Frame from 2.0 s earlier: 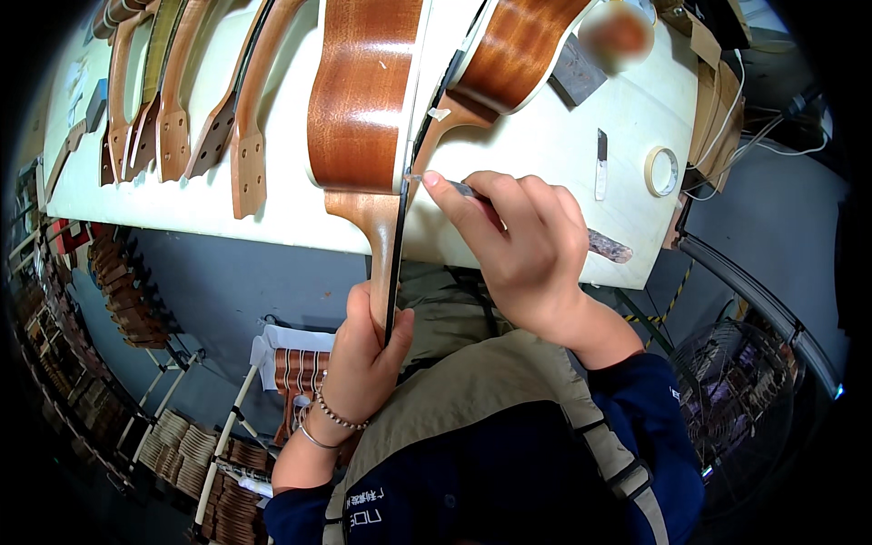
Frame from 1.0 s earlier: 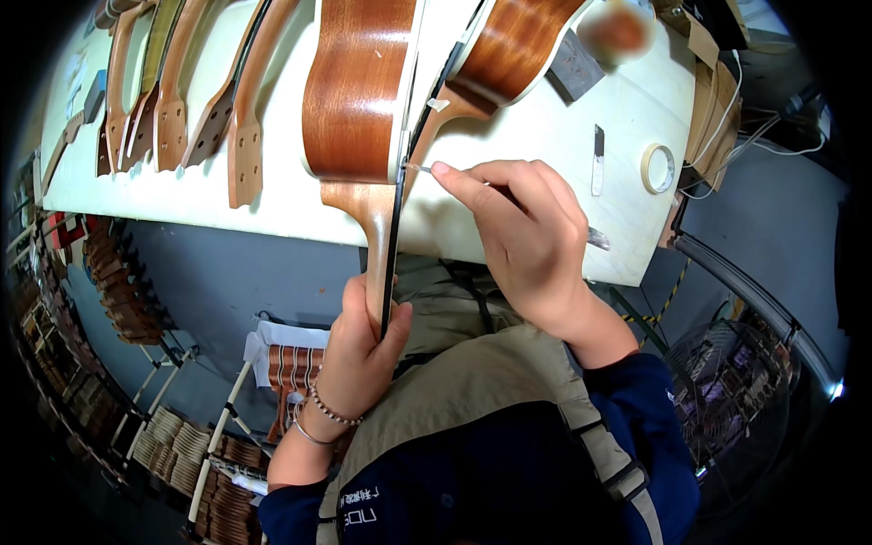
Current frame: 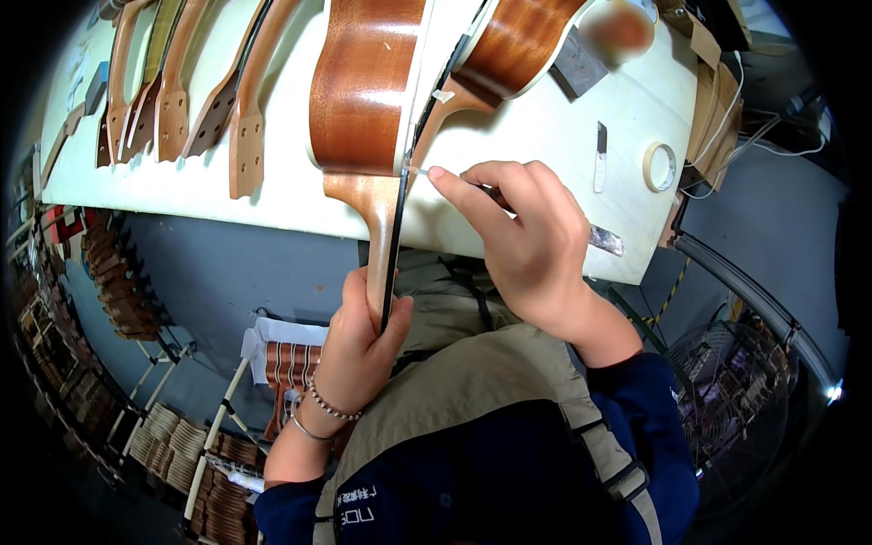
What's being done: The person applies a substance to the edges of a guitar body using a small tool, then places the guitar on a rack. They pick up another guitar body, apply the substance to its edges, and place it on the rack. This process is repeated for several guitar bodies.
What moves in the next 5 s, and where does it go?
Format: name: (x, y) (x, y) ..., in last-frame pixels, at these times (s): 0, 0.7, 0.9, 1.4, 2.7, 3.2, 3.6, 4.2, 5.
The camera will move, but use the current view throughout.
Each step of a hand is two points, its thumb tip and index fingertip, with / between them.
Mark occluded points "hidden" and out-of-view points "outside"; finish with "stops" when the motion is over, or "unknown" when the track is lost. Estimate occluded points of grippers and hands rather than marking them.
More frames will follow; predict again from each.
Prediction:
glossy brown ukulele: (364, 101) (364, 101) (366, 99) (335, 78) (354, 47) (354, 47) (354, 47) (359, 54) (297, 156)
thin metal applicator blade: (510, 204) (511, 199) (511, 208) (634, 95) (616, 104) stops
cream masking tape roll: (659, 166) (659, 166) (659, 166) (659, 166) (544, 226) (614, 183) (527, 173) (467, 144) (448, 133)
small piece of masking tape: hidden hidden hidden hidden hidden hidden (445, 233) (402, 193) (368, 175)
left hand: (406, 305)/(388, 282) (409, 304)/(388, 282) (407, 304)/(389, 283) (337, 251)/(334, 239) (496, 253)/(497, 255) (438, 266)/(437, 252) (385, 254)/(433, 227) (356, 198)/(351, 187) (370, 289)/(360, 273)
right hand: (488, 208)/(450, 175) (486, 199)/(451, 165) (489, 209)/(450, 179) (632, 81)/(644, 65) (521, 249)/(523, 242) (631, 173)/(627, 153) (466, 243)/(470, 225) (423, 208)/(430, 193) (380, 186)/(395, 181)

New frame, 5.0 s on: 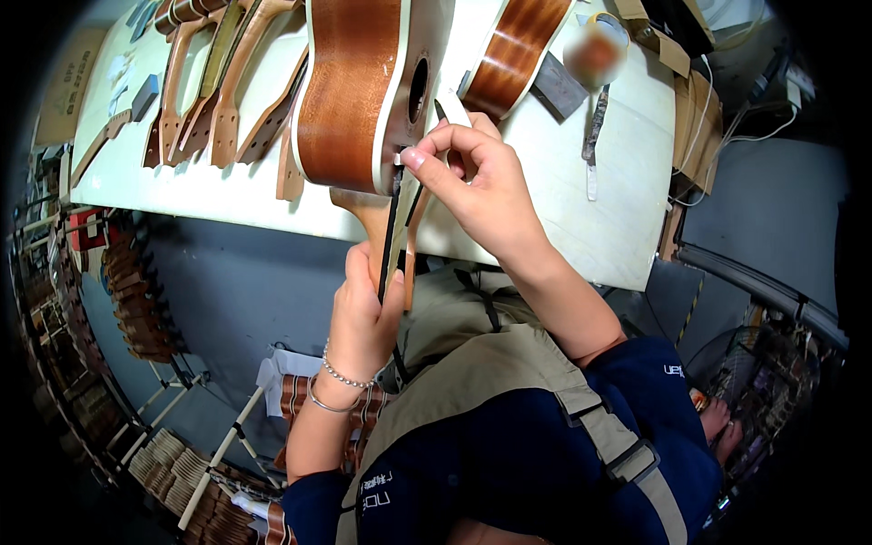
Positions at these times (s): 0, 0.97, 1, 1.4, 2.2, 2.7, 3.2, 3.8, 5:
glossy brown ukulele: (362, 120) (354, 109) (357, 107) (431, 31) outside outside outside outside (568, 1)
cream masking tape roll: (452, 116) (624, 145) (625, 151) (631, 166) stops
small piece of masking tape: (399, 158) (377, 171) (376, 169) hidden hidden hidden hidden hidden hidden
left hand: (395, 271)/(386, 257) (380, 266)/(368, 251) (373, 262)/(364, 249) (397, 161)/(383, 151) (531, 83)/(516, 70) (576, 84)/(565, 65) (566, 91)/(559, 66) (455, 179)/(458, 169) (546, 157)/(549, 121)
right hand: (408, 164)/(418, 165) (592, 158)/(608, 133) (608, 159)/(623, 138) (600, 171)/(615, 149) (599, 228)/(633, 218) (580, 241)/(612, 231) (564, 244)/(593, 228) (581, 253)/(605, 240) (539, 359)/(562, 371)

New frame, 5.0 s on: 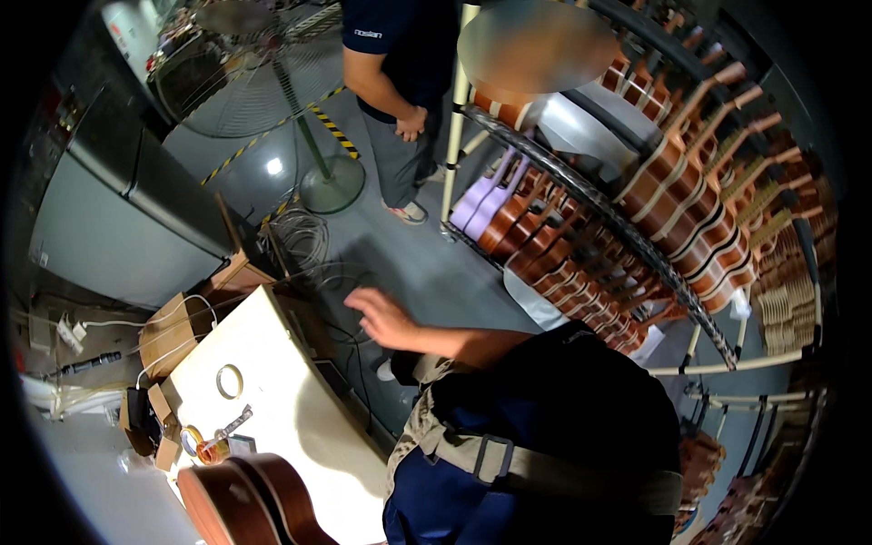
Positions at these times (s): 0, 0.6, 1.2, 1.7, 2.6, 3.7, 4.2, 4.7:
glossy brown ukulele: (221, 515) (502, 358) (735, 296) (806, 354) (792, 308) hidden hidden hidden
glossy brown striped ukulele: (272, 504) (493, 311) (686, 314) (747, 410) (781, 318) hidden hidden hidden
left hand: (275, 449)/(263, 453) (420, 342)/(387, 319) (635, 300)/(628, 267) (788, 311)/(798, 266) (790, 244)/(794, 218) (508, 410)/(467, 407) outside/(316, 528) outside
right hand: (364, 320)/(350, 301) (488, 329)/(479, 281) (641, 324)/(653, 304) (773, 410)/(781, 404) (781, 272)/(787, 266) (659, 336)/(664, 345) (522, 457)/(528, 452) (524, 442)/(524, 435)

